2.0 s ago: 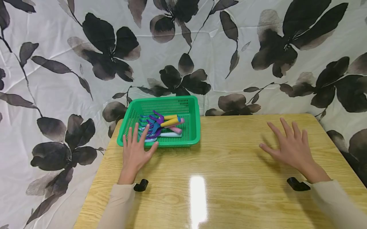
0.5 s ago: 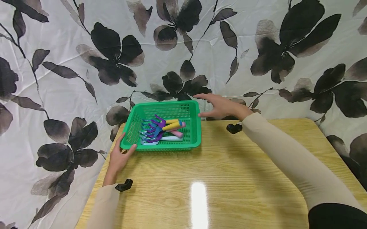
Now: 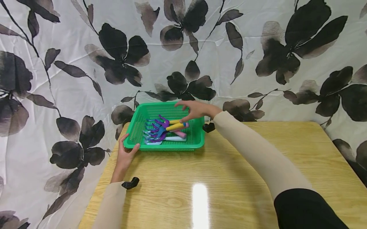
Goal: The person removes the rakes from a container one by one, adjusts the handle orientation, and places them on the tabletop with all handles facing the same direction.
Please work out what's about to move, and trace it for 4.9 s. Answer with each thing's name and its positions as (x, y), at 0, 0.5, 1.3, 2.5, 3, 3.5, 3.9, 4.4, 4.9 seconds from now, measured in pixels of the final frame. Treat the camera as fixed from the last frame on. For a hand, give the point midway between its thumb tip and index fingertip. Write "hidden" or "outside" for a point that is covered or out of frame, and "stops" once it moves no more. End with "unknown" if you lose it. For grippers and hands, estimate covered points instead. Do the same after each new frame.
blue rake with yellow handle: (168, 129) (168, 129) (168, 128) (211, 107) (253, 116) (285, 129) (293, 134) (290, 136) (290, 137)
right hand: (181, 115) (176, 127) (179, 126) (226, 110) (268, 121) (299, 137) (306, 142) (303, 145) (301, 147)

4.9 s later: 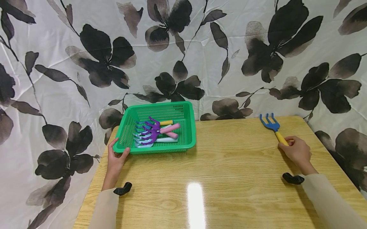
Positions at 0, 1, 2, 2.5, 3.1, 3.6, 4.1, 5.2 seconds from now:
purple rake with pink handle: (159, 131) (159, 131) (159, 131) (160, 131) (159, 134) (161, 129) (172, 115) (248, 116)
right hand: (288, 142) (246, 110) (171, 116) (164, 128) (167, 133) (169, 130) (184, 116) (258, 121)

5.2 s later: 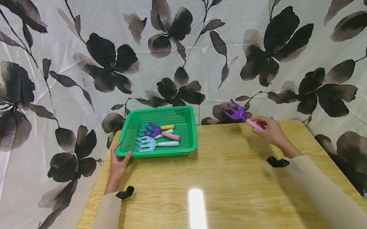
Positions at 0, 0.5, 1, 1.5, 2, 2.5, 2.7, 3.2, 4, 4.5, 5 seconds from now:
purple rake with pink handle: (247, 120) (264, 130) (262, 137) (261, 136) (260, 137) (258, 135) (252, 134) stops
right hand: (256, 125) (271, 135) (268, 141) (266, 140) (266, 141) (262, 130) (256, 124) (230, 116) (189, 112) (171, 121) (167, 132)

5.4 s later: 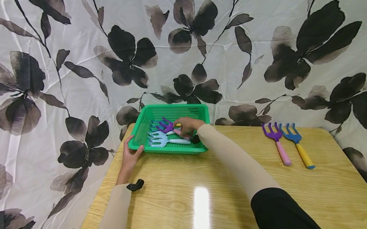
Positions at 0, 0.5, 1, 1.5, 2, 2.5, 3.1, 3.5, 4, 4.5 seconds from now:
purple rake with pink handle: (174, 130) (174, 130) (174, 125) (185, 114) (210, 114) (239, 123) (256, 137) (259, 143) stops
right hand: (181, 132) (180, 133) (181, 127) (192, 118) (217, 119) (246, 129) (262, 142) (264, 148) stops

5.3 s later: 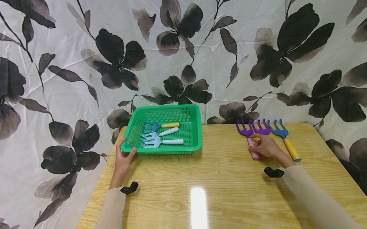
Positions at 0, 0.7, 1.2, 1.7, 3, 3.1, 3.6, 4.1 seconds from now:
right hand: (254, 143) (251, 123) (242, 108) (220, 102) (170, 114) (169, 118) (168, 136) (169, 142)

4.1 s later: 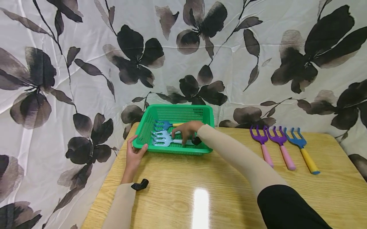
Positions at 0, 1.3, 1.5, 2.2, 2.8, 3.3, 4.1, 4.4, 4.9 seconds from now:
light blue rake: (173, 141) (174, 134) (176, 132) (195, 119) (233, 119) (270, 130) (322, 171) (329, 187) (331, 202)
right hand: (181, 142) (184, 136) (186, 133) (205, 121) (244, 124) (280, 137) (332, 179) (337, 195) (339, 212)

